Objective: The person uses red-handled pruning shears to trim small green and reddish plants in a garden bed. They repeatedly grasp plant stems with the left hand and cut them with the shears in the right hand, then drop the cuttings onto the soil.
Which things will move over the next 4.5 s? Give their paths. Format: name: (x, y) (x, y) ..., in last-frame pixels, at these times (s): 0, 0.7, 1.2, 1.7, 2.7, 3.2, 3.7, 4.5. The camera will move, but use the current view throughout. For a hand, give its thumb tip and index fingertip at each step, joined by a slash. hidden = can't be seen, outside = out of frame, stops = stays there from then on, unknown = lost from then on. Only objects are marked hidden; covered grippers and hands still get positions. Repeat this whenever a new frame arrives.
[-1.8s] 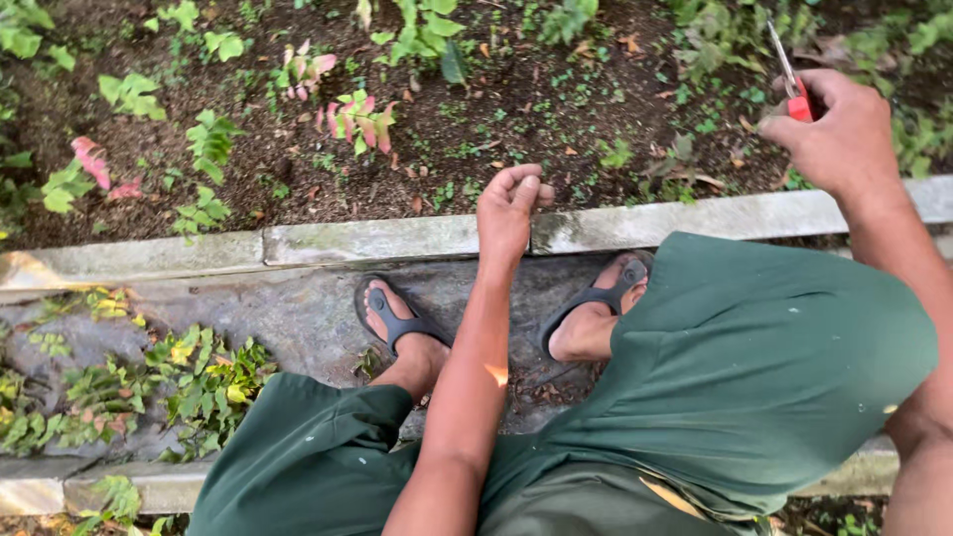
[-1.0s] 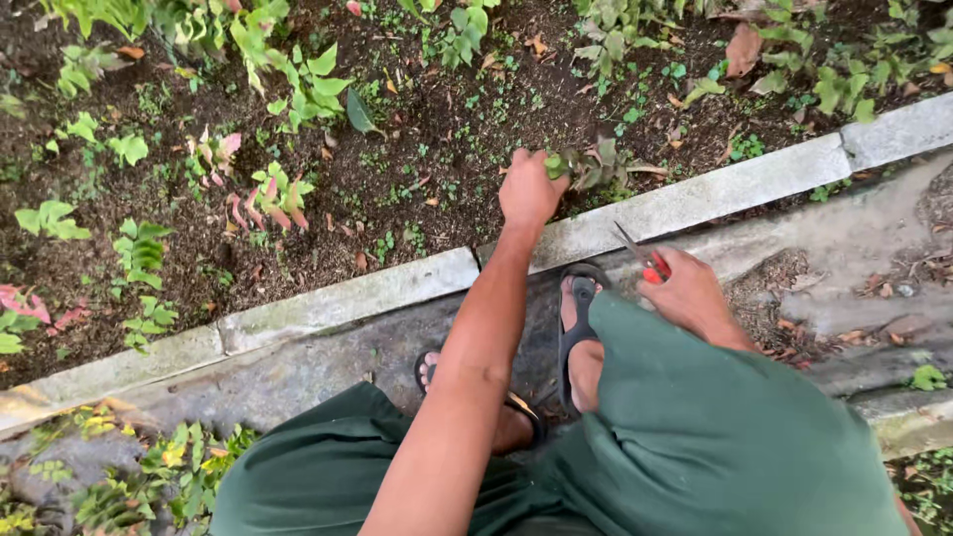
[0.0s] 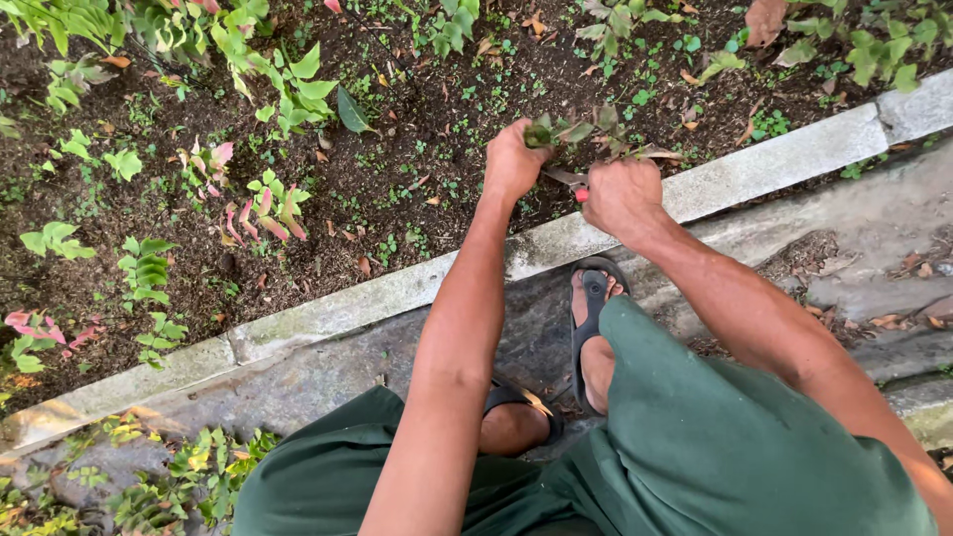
red-handled pruning shears: (576, 183) (564, 266) (678, 220) (739, 169) (746, 181) (722, 177) (672, 156) (679, 163)
small green sprig: (543, 134) (385, 224) hidden hidden hidden hidden hidden hidden
wilted brownish-green sprigs: (614, 131) (614, 131) (614, 131) (614, 131) (582, 138) (680, 71) (665, 81) (220, 302)
left hand: (555, 144)/(547, 130) (396, 209)/(396, 209) (229, 325)/(241, 321) (637, 180)/(600, 152) (561, 156)/(520, 114) (675, 122)/(664, 122) (663, 127)/(654, 116) (295, 265)/(281, 272)
right hand: (597, 203)/(610, 194) (572, 280)/(567, 246) (682, 243)/(702, 224) (751, 189)/(769, 164) (748, 197)/(769, 162) (731, 201)/(749, 162) (691, 181)/(706, 159) (681, 191)/(695, 151)

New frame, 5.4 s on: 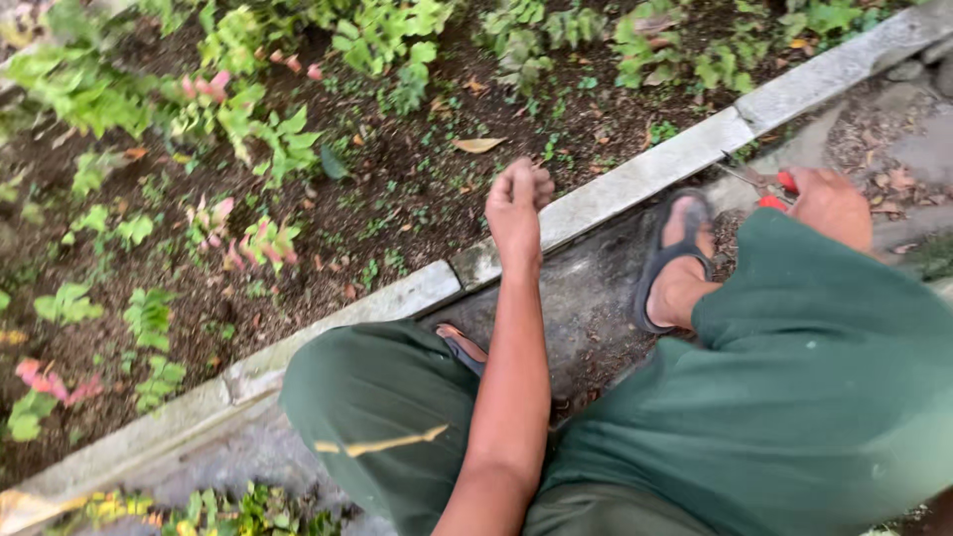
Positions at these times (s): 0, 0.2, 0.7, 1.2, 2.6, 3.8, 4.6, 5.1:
red-handled pruning shears: (765, 186) (772, 171) (699, 139) (678, 141) (673, 103) (616, 50) (612, 44) outside
large dry brown leaf: (645, 61) (645, 61) (645, 61) (645, 61) (645, 61) (486, 147) (323, 520) hidden
bunch of green leafy stems: (725, 63) (725, 63) (725, 63) (716, 63) (565, 64) (468, 170) hidden hidden
left hand: (526, 171)/(533, 166) (583, 174)/(581, 173) (664, 116)/(648, 92) (673, 127)/(662, 113) (580, 109)/(583, 110) (495, 157)/(503, 177) (351, 245)/(339, 254) (476, 81)/(474, 85)
right hand: (761, 211)/(790, 188) (769, 193)/(796, 179) (705, 156)/(720, 146) (688, 151)/(713, 156) (692, 108)/(696, 95) (605, 74)/(614, 49) (606, 73)/(612, 45) outside

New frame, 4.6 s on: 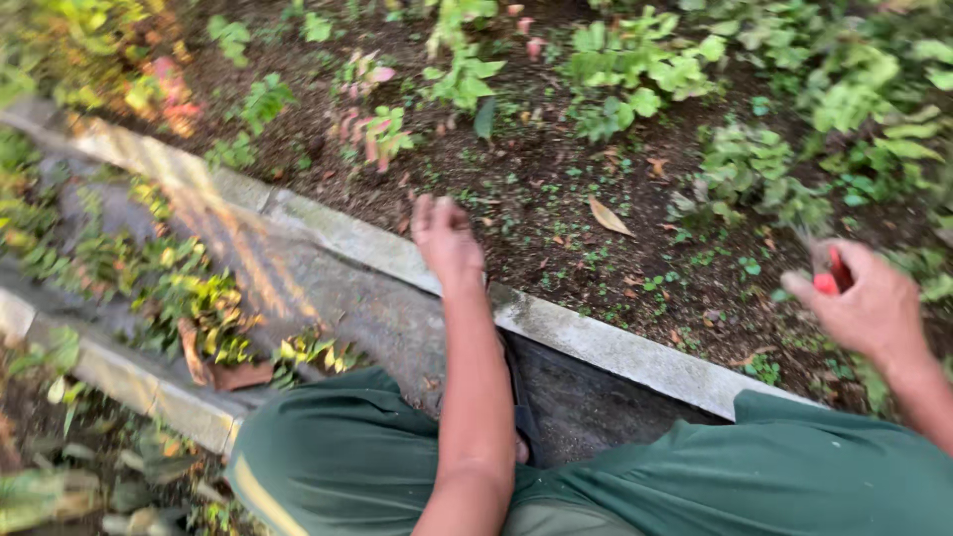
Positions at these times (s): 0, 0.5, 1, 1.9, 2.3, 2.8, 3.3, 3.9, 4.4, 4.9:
red-handled pruning shears: (820, 265) (889, 229) (795, 309) (748, 247) (776, 261) (772, 216) (756, 247) (764, 215) (732, 218) (739, 254)
bunch of grey-green leaves: (748, 174) (748, 174) (753, 183) (712, 195) (684, 178) (705, 169) (708, 200) (678, 179) (677, 182) (440, 176)
left hand: (441, 202)/(427, 199) (672, 171)/(668, 171) (710, 215)/(728, 182) (709, 208)/(690, 195) (690, 196)/(663, 181) (710, 191)/(686, 169) (724, 221)/(716, 202) (712, 187)/(673, 164) (683, 185)/(682, 188) (464, 172)/(453, 167)
right hand: (785, 282)/(821, 264) (897, 255)/(916, 244) (815, 332)/(819, 316) (750, 266)/(774, 264) (777, 285)/(792, 280) (779, 246)/(784, 255) (760, 253)/(785, 247) (773, 228)/(800, 203) (751, 217)/(765, 220) (754, 273)/(759, 238)

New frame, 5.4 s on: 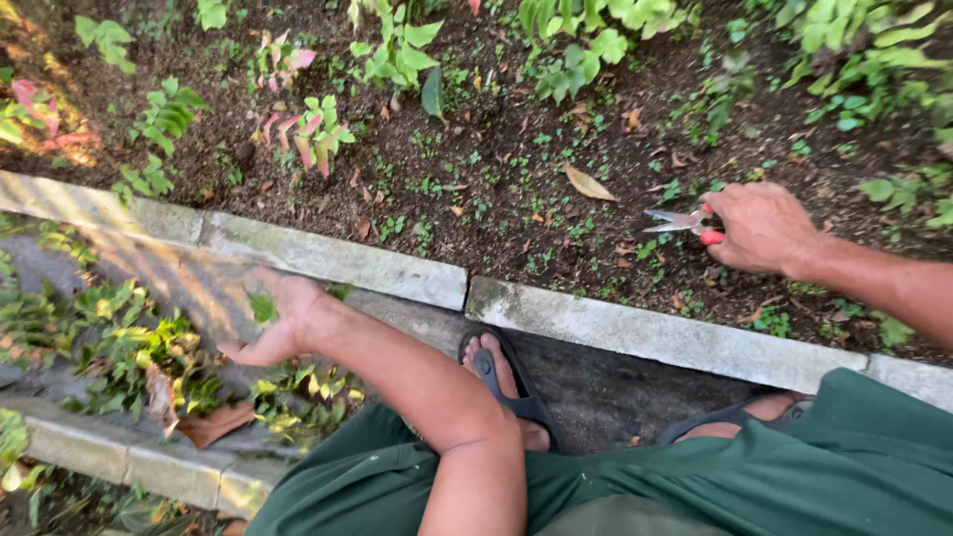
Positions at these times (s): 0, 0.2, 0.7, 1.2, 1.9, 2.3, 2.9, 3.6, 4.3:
red-handled pruning shears: (694, 223) (719, 216) (751, 193) (792, 139) (798, 128) (749, 117) (741, 104) (735, 130) (715, 99)
bunch of dark green leaves: hidden hidden (726, 96) (726, 96) (733, 115) (706, 39) (693, 7) outside (673, 32)
left hand: (212, 343)/(194, 311) (207, 337)/(220, 355) (226, 269)/(261, 265) (691, 87)/(694, 57) (723, 99)/(736, 92) (715, 44)/(720, 35) (686, 25)/(693, 14) (734, 0)/outside (673, 58)/(672, 59)
right hand: (713, 243)/(713, 209) (739, 236)/(743, 207) (764, 213)/(777, 192) (795, 161)/(816, 140) (794, 154)/(795, 159) (734, 118)/(721, 142) (721, 113)/(712, 132) (726, 142)/(712, 141) (709, 69)/(687, 97)

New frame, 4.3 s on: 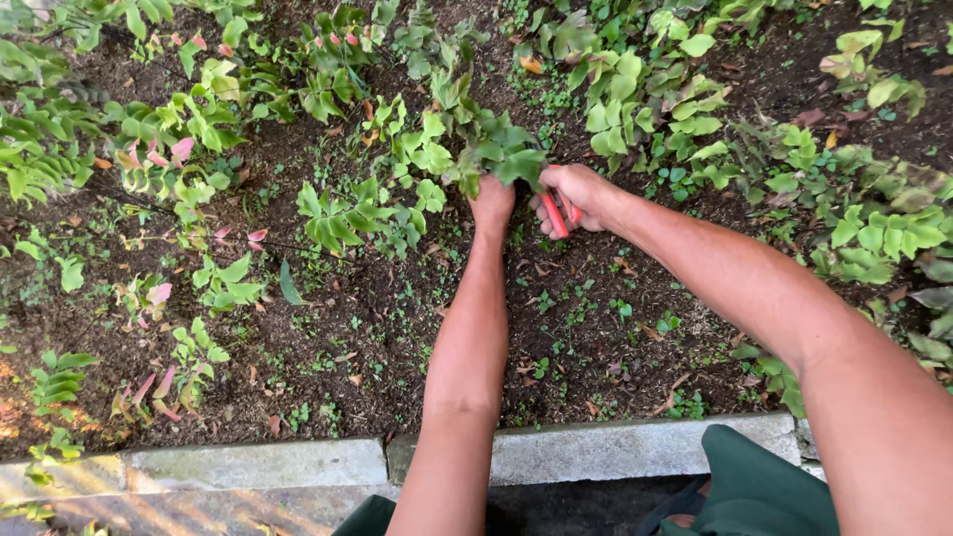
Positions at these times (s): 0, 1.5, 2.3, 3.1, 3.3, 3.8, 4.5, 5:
red-handled pruning shears: (549, 201) (506, 255) (464, 231) (445, 234) (450, 225) stops
left hand: (509, 159)/(510, 156) (429, 255)/(418, 243) (420, 206)/(415, 200) (424, 218)/(400, 204) (399, 210)/(392, 197) (370, 168)/(367, 173) (375, 195)/(368, 194) (408, 142)/(415, 152)
right hand: (531, 179)/(525, 204) (496, 276)/(514, 280) (444, 240)/(453, 253) (422, 238)/(432, 254) (429, 227)/(427, 243) (426, 231)/(428, 246) (415, 213)/(411, 235) (420, 211)/(418, 236)

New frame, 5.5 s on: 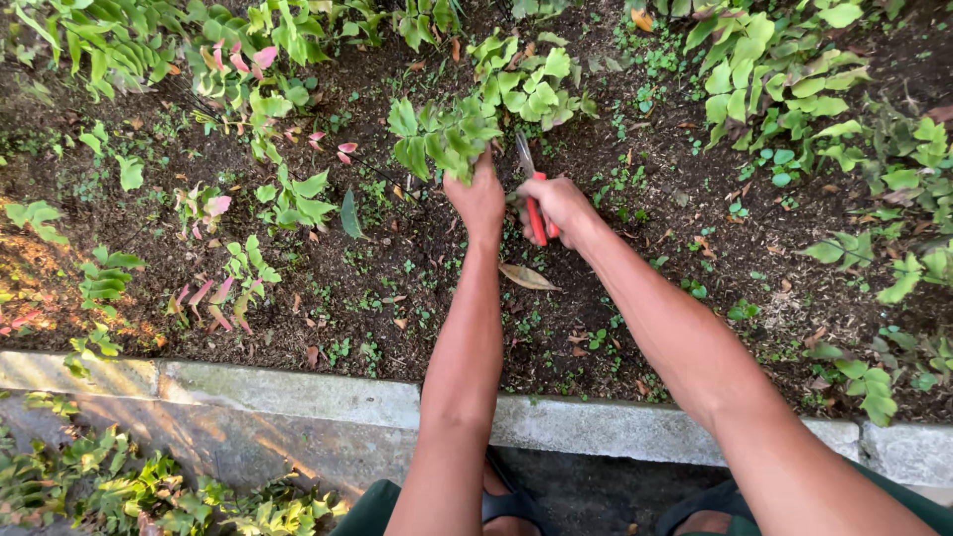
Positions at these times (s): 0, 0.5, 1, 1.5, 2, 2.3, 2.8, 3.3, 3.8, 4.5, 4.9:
red-handled pruning shears: (533, 185) (556, 187) (572, 160) (564, 137) (563, 137) (547, 137) (582, 155) (707, 132) (535, 194) (515, 166) (554, 183)
bunch of light green sprigs: (514, 82) (516, 79) (514, 81) (506, 67) (490, 65) (479, 72) (485, 67) (596, 128) (425, 248) (471, 129) (468, 272)
left hand: (488, 133)/(481, 120) (523, 105)/(518, 112) (542, 107)/(531, 88) (534, 77)/(523, 65) (524, 72)/(518, 59) (524, 75)/(510, 58) (525, 69)/(527, 62) (584, 154)/(592, 138) (421, 223)/(454, 220) (461, 98)/(480, 88) (496, 249)/(493, 239)
right hand: (510, 179)/(510, 203) (539, 193)/(538, 211) (579, 182)/(597, 187) (570, 149)/(597, 153) (565, 150)/(593, 161) (550, 154)/(575, 159) (585, 177)/(592, 186) (674, 134)/(689, 116) (513, 196)/(510, 212) (481, 149)/(487, 173) (534, 181)/(522, 197)

